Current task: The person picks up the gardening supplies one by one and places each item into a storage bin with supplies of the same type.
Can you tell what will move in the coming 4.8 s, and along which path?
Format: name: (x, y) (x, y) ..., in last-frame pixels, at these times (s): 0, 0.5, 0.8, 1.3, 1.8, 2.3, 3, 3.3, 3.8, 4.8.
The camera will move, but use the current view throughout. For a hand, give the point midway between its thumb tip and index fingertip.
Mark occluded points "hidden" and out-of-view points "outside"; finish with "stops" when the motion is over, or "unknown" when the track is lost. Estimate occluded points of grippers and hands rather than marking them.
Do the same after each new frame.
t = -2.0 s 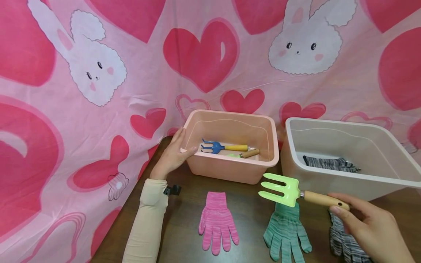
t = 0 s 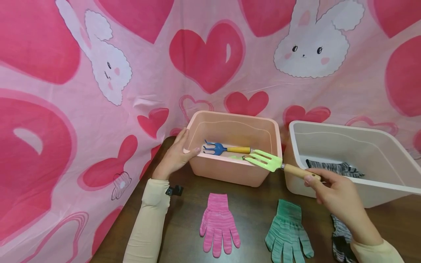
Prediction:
lime green hand fork with wooden handle: (280, 164) (269, 160) (267, 153) (249, 141) (237, 138) (228, 142) (227, 151) (236, 155) stops
right hand: (306, 175) (287, 177) (287, 168) (271, 151) (258, 144) (246, 145) (244, 149) (245, 144) (251, 140) (280, 171)

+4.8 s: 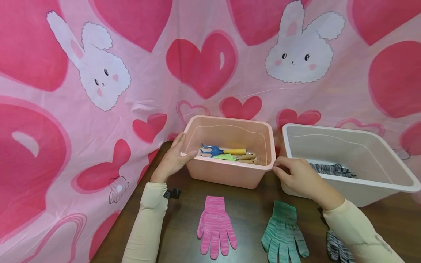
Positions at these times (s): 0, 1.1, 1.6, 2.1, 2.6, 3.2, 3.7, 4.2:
pink knit glove: (216, 224) (216, 224) (216, 224) (216, 224) (216, 224) (216, 224) (220, 223) (227, 219)
left hand: (190, 142) (190, 143) (191, 143) (190, 143) (180, 149) (197, 219) (213, 215) (225, 208)
right hand: (273, 171) (347, 192) (393, 164) (398, 166) stops

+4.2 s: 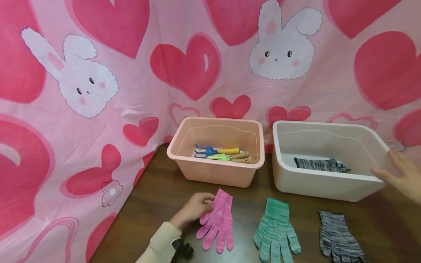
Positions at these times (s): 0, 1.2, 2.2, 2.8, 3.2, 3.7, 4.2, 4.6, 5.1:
pink knit glove: (220, 218) (237, 223) (289, 178) (302, 161) (305, 147) (298, 148) (290, 159) stops
left hand: (216, 207) (247, 211) (283, 164) (301, 143) (298, 130) (292, 125) (289, 128) (298, 153) (274, 203)

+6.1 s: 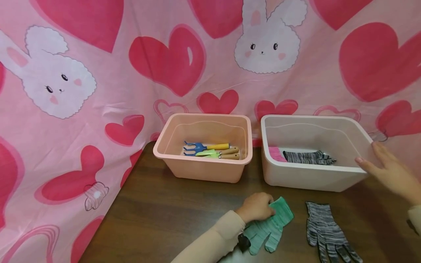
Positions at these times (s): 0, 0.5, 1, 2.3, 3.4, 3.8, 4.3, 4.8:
green knit glove: (271, 223) (280, 208) (291, 178) (274, 146) (267, 136) (267, 138) (271, 140) (278, 154)
left hand: (274, 213) (284, 195) (287, 168) (268, 132) (266, 125) (267, 124) (268, 124) (272, 127)

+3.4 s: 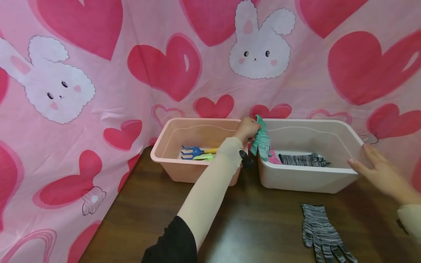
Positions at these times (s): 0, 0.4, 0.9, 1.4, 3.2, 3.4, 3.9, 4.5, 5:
green knit glove: (262, 139) (262, 141) (266, 143) (273, 156) stops
grey and black knit glove: (321, 230) (321, 230) (321, 230) (321, 230) (321, 231) (320, 234) (312, 235) (308, 235) (303, 229)
left hand: (260, 128) (261, 127) (263, 127) (266, 130) (315, 227) (314, 230) (307, 224) (308, 225) (305, 214)

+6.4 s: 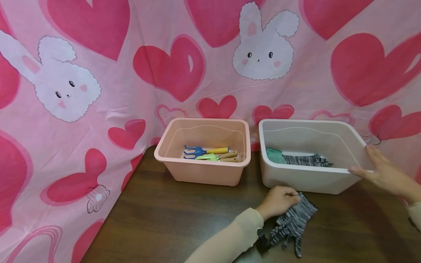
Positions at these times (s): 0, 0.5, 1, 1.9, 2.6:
grey and black knit glove: (295, 219) (295, 209) (290, 190) (284, 157) (282, 144)
left hand: (302, 201) (303, 190) (296, 170) (286, 136) (278, 124)

